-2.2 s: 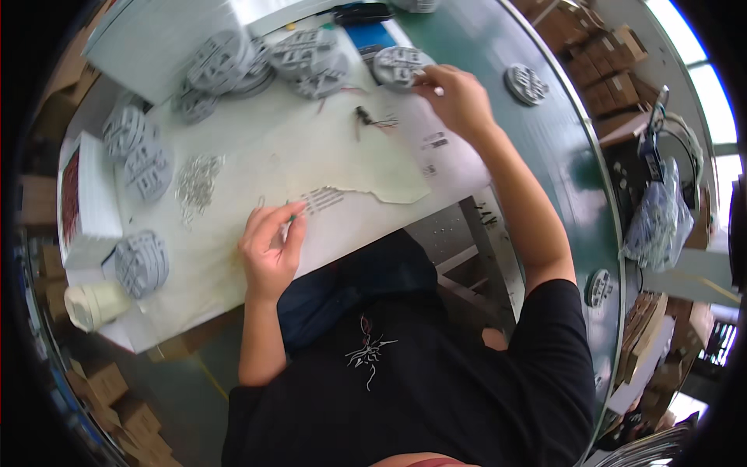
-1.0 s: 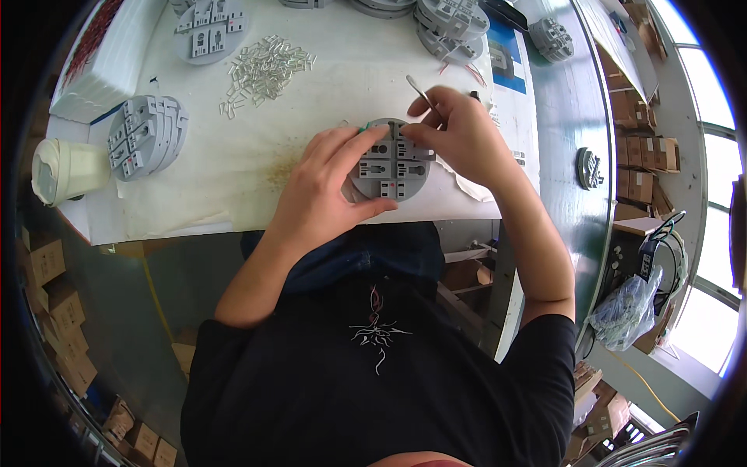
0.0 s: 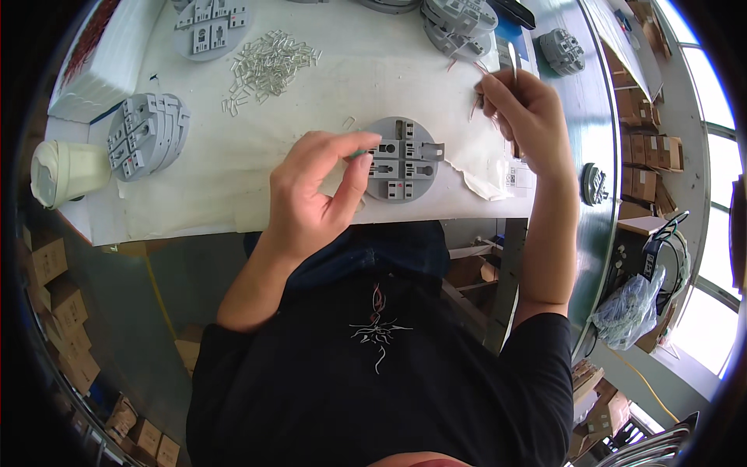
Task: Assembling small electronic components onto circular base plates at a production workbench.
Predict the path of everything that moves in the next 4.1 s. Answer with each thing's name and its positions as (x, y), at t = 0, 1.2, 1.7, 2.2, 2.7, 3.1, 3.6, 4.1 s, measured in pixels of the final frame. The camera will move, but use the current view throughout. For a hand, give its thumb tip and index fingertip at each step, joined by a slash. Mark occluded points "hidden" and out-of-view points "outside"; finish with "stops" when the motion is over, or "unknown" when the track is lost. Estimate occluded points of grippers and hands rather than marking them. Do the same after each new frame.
slim metal hand tool: (515, 77) (530, 82) (504, 144) (435, 167) (413, 181) (487, 172) (454, 151) hidden
small green component: (370, 149) (414, 127) (414, 127) (414, 127) (414, 127) (414, 127) (431, 168) hidden
small black component with wires: (480, 97) (491, 72) (454, 148) (418, 168) (418, 169) (421, 169) (376, 138) (380, 152)
left hand: (377, 183)/(367, 133) (430, 139)/(418, 91) (440, 163)/(436, 148) (398, 172)/(396, 156) (404, 163)/(406, 110) (416, 169)/(412, 101) (414, 194)/(420, 112) (405, 209)/(386, 116)
right hand: (478, 82)/(476, 90) (496, 83)/(490, 76) (453, 160)/(455, 142) (436, 177)/(433, 163) (436, 167)/(437, 170) (478, 139)/(455, 178) (475, 141)/(482, 176) (408, 167)/(440, 186)

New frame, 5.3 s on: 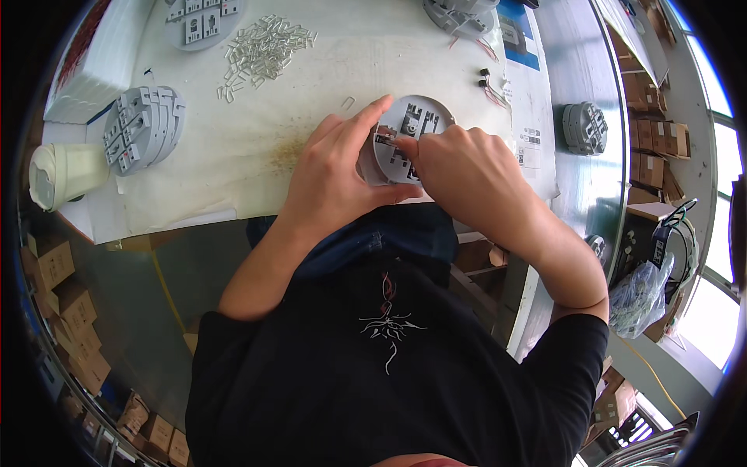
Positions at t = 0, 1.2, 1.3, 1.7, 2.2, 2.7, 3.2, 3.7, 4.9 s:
slim metal hand tool: hidden hidden hidden hidden hidden (464, 166) (607, 198) (601, 162) (585, 50)
round gray base plate: (414, 140) (414, 141) (414, 139) (412, 140) (416, 147) (504, 120) (628, 153) stops
round gray base plate: hidden hidden hidden hidden hidden (596, 188) (596, 188) (598, 127) (540, 20)
stack of round gray base plates: (585, 128) (585, 128) (585, 128) (585, 128) (585, 128) (585, 128) (585, 128) (602, 135) (525, 42)
left hand: (417, 191)/(388, 96) (418, 195)/(386, 106) (419, 193)/(384, 106) (417, 193)/(382, 109) (399, 199)/(379, 109) (376, 136)/(379, 114) (370, 137)/(377, 127) (388, 143)/(396, 133) (286, 147)/(268, 112)
right hand: (407, 153)/(437, 166) (408, 151)/(435, 173) (405, 151)/(433, 174) (407, 153)/(436, 175) (401, 163)/(426, 164) (470, 135)/(511, 105) (615, 163)/(615, 161) (570, 152)/(597, 129) (555, 43)/(556, 40)

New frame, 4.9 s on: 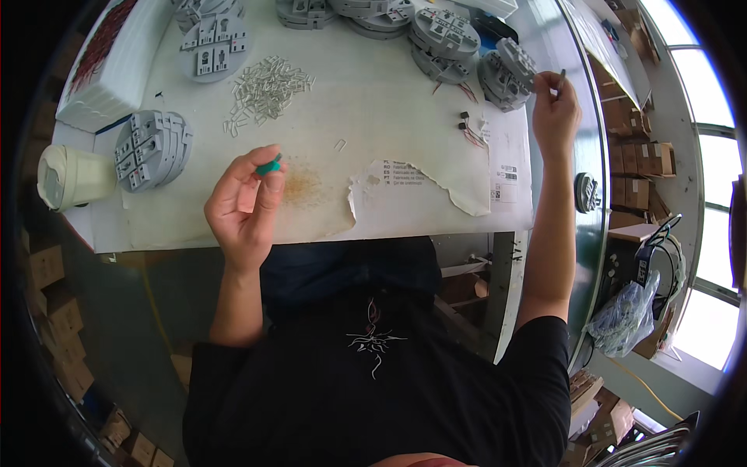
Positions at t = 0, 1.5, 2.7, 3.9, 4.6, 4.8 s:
slim metal hand tool: (560, 85) (425, 111) (493, 118) (463, 193) (424, 197) (511, 187)
round gray base plate: (516, 62) (390, 178) (396, 182) stops
small green component: (268, 167) (381, 161) (398, 152) (404, 148) stops
small black component with wires: (463, 126) hidden (463, 123) (422, 182) (407, 181) (414, 189)
left hand: (283, 182)/(269, 149) (398, 217)/(391, 147) (401, 162)/(404, 142) (403, 188)/(397, 183) (395, 178)/(396, 131) (392, 180)/(394, 127)
right hand: (532, 81)/(533, 78) (402, 140)/(419, 120) (465, 117)/(461, 128) (429, 185)/(427, 168) (426, 195)/(417, 186) (460, 169)/(444, 194)

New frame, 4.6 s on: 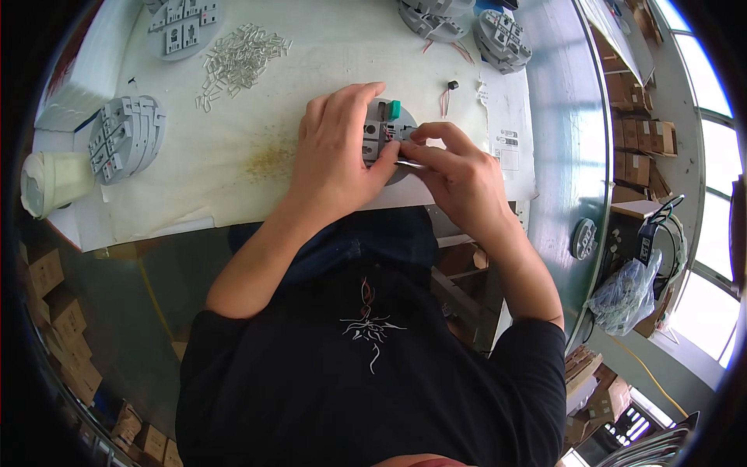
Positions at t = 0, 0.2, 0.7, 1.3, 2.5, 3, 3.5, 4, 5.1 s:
slim metal hand tool: (418, 165) (516, 153) (489, 127) hidden hidden hidden hidden (572, 156) hidden
round gray base plate: (385, 141) (388, 143) (394, 140) (385, 138) (385, 141) (384, 143) (387, 138) (577, 101) (597, 166)
round gray base plate: (504, 37) (504, 37) (504, 37) (504, 37) (504, 37) (504, 37) (504, 37) (504, 37) (366, 146)
small green component: (394, 110) (394, 110) (402, 122) (410, 137) hidden hidden hidden hidden hidden
small black component with wires: (399, 147) (407, 155) (406, 152) (356, 131) (362, 139) (361, 141) (363, 137) hidden hidden
left hand: (385, 144)/(386, 93) (383, 147)/(383, 89) (401, 169)/(419, 93) (365, 191)/(360, 96) (367, 192)/(373, 103) (369, 193)/(372, 104) (359, 185)/(360, 104) (346, 146)/(349, 123) (373, 179)/(372, 99)
right hand: (421, 162)/(410, 153) (458, 132)/(440, 160) (548, 122)/(460, 140) (403, 143)/(433, 167) (378, 143)/(411, 165) (373, 142)/(415, 165) (386, 158)/(414, 162) (584, 113)/(596, 115) (448, 107)/(445, 92)

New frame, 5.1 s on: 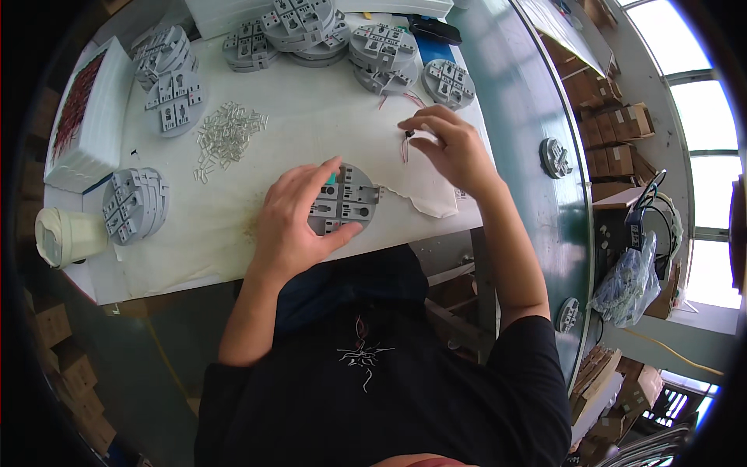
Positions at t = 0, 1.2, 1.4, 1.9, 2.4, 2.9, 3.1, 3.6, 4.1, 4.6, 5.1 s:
slim metal hand tool: hidden (441, 194) (431, 189) (388, 184) (374, 223) (432, 187) (418, 199) (274, 102) (401, 111) (385, 141) (382, 142)
round gray base plate: (342, 201) (343, 197) (343, 197) (343, 197) (352, 198) (348, 197) (347, 199) (356, 206) (356, 199) stops
small green component: (331, 179) (336, 205) (339, 205) (325, 210) (340, 170) (337, 165) (349, 167) (347, 171) (345, 175) stops
small black component with wires: (409, 133) (379, 197) (376, 199) (387, 201) (373, 204) (368, 199) (365, 205) (379, 204) stops
left hand: (352, 229)/(338, 160) (360, 209)/(361, 202) (359, 205)/(356, 197) (351, 214)/(346, 213) (359, 200)/(347, 155) (361, 202)/(343, 150) (365, 218)/(347, 152) (374, 243)/(357, 158) (368, 237)/(350, 161) stops
right hand: (408, 152)/(402, 140) (380, 205)/(379, 188) (379, 206)/(378, 188) (387, 210)/(386, 193) (388, 211)/(386, 207) (413, 169)/(399, 208) (388, 180)/(383, 208) (288, 122)/(284, 111) (378, 144)/(384, 144) (369, 164)/(379, 166) (371, 162)/(380, 167)

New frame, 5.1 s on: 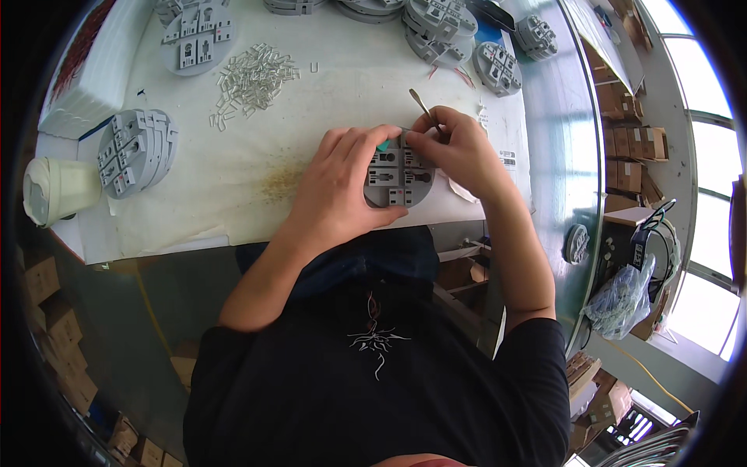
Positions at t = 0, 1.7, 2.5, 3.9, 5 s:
slim metal hand tool: (426, 113) hidden (383, 169) (365, 198) (521, 136)
round gray base plate: (397, 169) (414, 166) (404, 166) (473, 184) (601, 181)
stack of round gray base plates: (536, 37) (536, 37) (536, 37) (536, 37) (533, 116)
small green component: (383, 146) (427, 177) hidden (401, 151) hidden
small black component with wires: (421, 177) (379, 158) (373, 161) hidden hidden
left hand: (394, 208)/(398, 134) (396, 207)/(388, 128) (393, 216)/(379, 127) (341, 140)/(341, 88) (370, 177)/(372, 166)
right hand: (411, 132)/(419, 139) (430, 159)/(446, 183) (397, 169)/(425, 191) (381, 184)/(402, 174) (520, 143)/(538, 139)

